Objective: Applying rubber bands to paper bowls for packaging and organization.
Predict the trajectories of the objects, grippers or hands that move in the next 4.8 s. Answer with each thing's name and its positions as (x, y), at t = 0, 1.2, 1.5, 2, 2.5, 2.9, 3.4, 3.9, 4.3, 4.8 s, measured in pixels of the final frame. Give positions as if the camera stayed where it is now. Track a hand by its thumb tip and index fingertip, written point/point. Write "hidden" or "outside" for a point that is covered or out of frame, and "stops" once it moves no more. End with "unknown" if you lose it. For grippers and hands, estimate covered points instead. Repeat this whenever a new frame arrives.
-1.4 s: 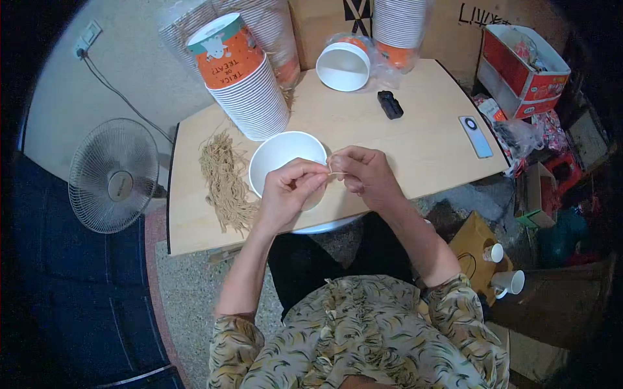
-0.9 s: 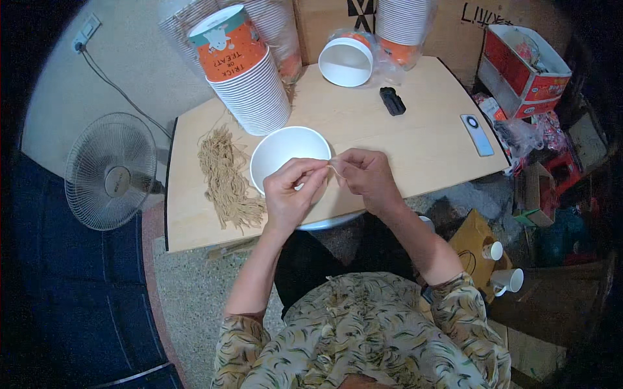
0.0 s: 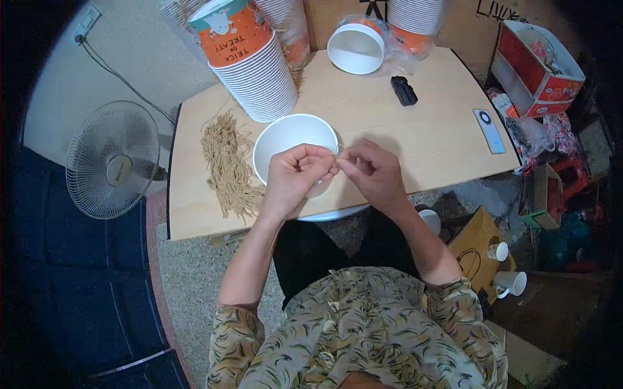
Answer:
tan twine strand: (337, 160) (341, 165) (340, 164) (344, 166) (343, 170) (345, 168) (345, 166) (357, 179) (410, 206) hidden
left hand: (331, 158)/(332, 155) (335, 167)/(337, 161) (334, 168)/(334, 160) (335, 167)/(331, 163) (335, 170)/(335, 164) (336, 169)/(336, 164) (337, 170)/(342, 158) (348, 181)/(346, 177) (332, 190)/(330, 184) (277, 190)/(278, 169)
right hand: (344, 164)/(345, 160) (347, 155)/(343, 154) (343, 163)/(341, 159) (353, 161)/(349, 160) (346, 172)/(346, 168) (353, 164)/(348, 160) (353, 158)/(349, 159) (371, 175)/(375, 176) (425, 210)/(432, 214) (458, 177)/(449, 159)

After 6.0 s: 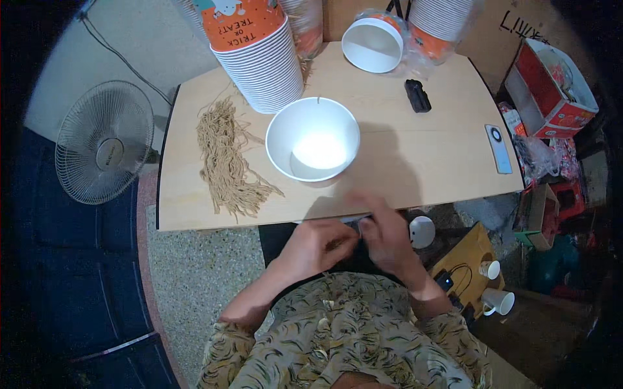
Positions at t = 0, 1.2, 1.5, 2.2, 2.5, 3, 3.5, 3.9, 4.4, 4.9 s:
orange Halloween paper bucket: (312, 142) (303, 146) (301, 145) (304, 149) (309, 157) (313, 166) (321, 157) (322, 180) stops
tan twine strand: (352, 226) (320, 177) (316, 167) (318, 175) (325, 177) (341, 181) (309, 146) (322, 183) (326, 185) (332, 188)
left hand: (349, 242)/(351, 235) (290, 172)/(291, 165) (292, 167)/(296, 155) (305, 180)/(321, 157) (302, 194)/(315, 183) (312, 211)/(310, 204) (317, 190)/(325, 178) (306, 190)/(314, 184) (310, 198)/(316, 200) (312, 201)/(319, 202)
right hand: (366, 214)/(367, 187) (329, 184)/(332, 183) (328, 176)/(330, 177) (330, 177)/(335, 178) (345, 190)/(349, 185) (345, 162)/(334, 153) (305, 195)/(281, 187) (338, 159)/(333, 152) (329, 204)/(325, 191) (343, 200)/(343, 192)

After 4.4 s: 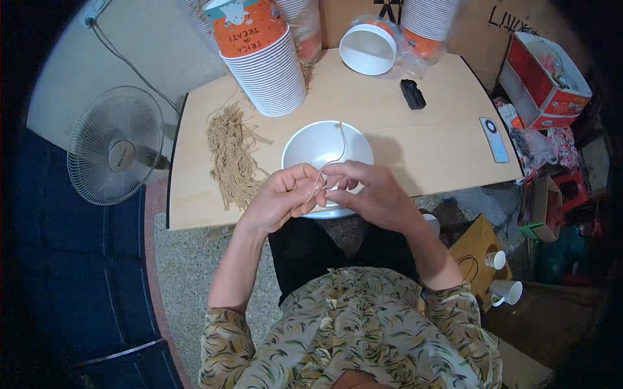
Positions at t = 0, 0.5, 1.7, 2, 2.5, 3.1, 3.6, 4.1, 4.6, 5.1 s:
orange Halloween paper bucket: (328, 159) (326, 163) (334, 161) (337, 162) (336, 162) (335, 163) (336, 162) (336, 167) stops
left hand: (315, 182)/(321, 185) (317, 186)/(324, 188) (318, 181)/(315, 174) (315, 179)/(313, 176) (310, 177)/(313, 171) (314, 176)/(315, 171) (319, 177)/(320, 171) (316, 174)/(318, 169) (318, 179)/(318, 172) (319, 183)/(317, 179)
right hand: (333, 187)/(328, 176) (345, 182)/(344, 175) (326, 169)/(327, 173) (327, 166)/(325, 169) (331, 182)/(331, 172) (328, 177)/(331, 176) (329, 167)/(330, 173) (333, 165)/(331, 162) (330, 177)/(327, 173) (329, 181)/(331, 179)

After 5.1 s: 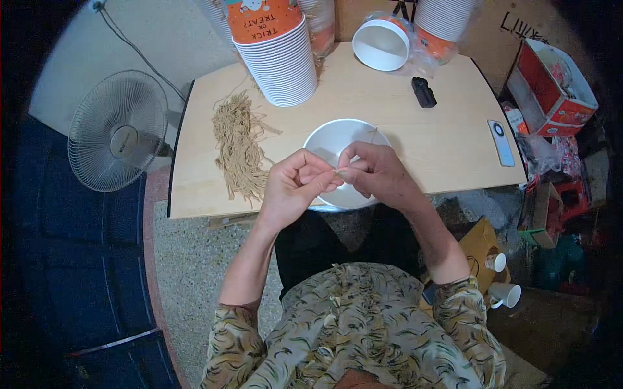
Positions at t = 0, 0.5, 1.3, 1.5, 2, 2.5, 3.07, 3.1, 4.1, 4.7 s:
orange Halloween paper bucket: (349, 161) (354, 157) (354, 162) (355, 161) (354, 163) (350, 163) (363, 172) (363, 169) outside (260, 5)
tan twine strand: (338, 171) (335, 167) (348, 165) (346, 163) (341, 168) (346, 168) (378, 180) (378, 178) hidden hidden
left hand: (331, 174)/(329, 171) (328, 171)/(328, 168) (329, 178)/(333, 156) (328, 174)/(331, 153) (333, 173)/(332, 151) (327, 171)/(331, 164) (333, 204)/(332, 199) (334, 205)/(334, 198) outside outside
right hand: (342, 174)/(344, 172) (342, 167)/(337, 164) (358, 142)/(356, 145) (355, 153)/(348, 142) (341, 164)/(343, 163) (360, 167)/(364, 167) (434, 145)/(429, 150) (435, 143)/(431, 148) outside outside

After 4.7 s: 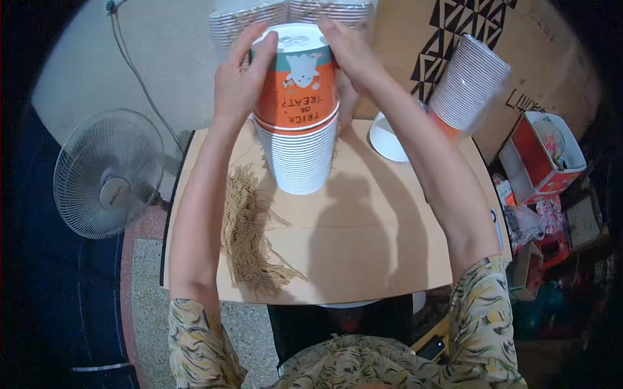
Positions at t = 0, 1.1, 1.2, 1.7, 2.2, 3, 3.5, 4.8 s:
orange Halloween paper bucket: (295, 78) (304, 111) stops
orange Halloween paper bucket: (391, 139) (402, 139) (409, 144) (405, 162) (366, 224) stops
tan twine strand: hidden hidden hidden hidden hidden (275, 272) (273, 270) (295, 271)
left hand: (261, 39)/(255, 24) (386, 126)/(386, 118) (389, 130)/(390, 123) (362, 285)/(365, 277) (255, 278)/(254, 276) (257, 271)/(258, 269) (264, 273)/(265, 262) (256, 203)/(241, 185)
right hand: (321, 21)/(317, 28) (422, 138)/(424, 133) (424, 141)/(426, 134) (434, 172)/(434, 175) (413, 235)/(404, 252) (295, 285)/(293, 286) (281, 273)/(275, 272) (306, 272)/(309, 267)

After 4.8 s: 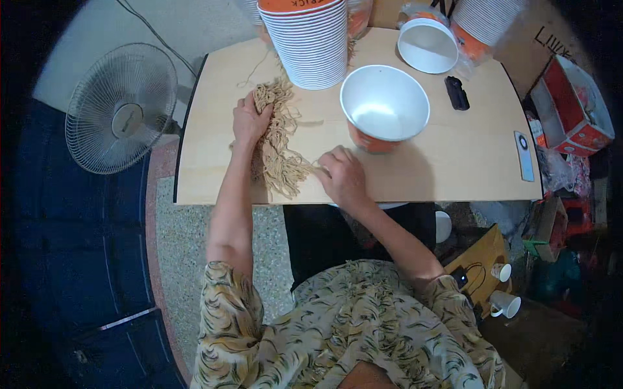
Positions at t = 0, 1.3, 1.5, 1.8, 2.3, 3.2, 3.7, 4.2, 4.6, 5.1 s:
tan twine strand: (310, 168) (382, 236) (388, 229) (373, 219) (373, 200) (365, 204) (370, 200) (374, 201) (410, 174) (404, 151)
left hand: (271, 107)/(255, 91) (368, 197)/(379, 180) (378, 217)/(384, 213) (369, 200)/(369, 199) (370, 202)/(372, 198) (361, 194)/(363, 187) (361, 197)/(364, 194) (373, 195)/(364, 196) (375, 146)/(393, 130) (387, 151)/(400, 132)
right hand: (322, 169)/(325, 164) (398, 234)/(397, 229) (400, 223)/(404, 219) (423, 188)/(426, 188) (382, 192)/(375, 191) (373, 213)/(374, 217) (376, 202)/(376, 198) (382, 204)/(382, 201) (411, 180)/(415, 175) (407, 160)/(413, 157)

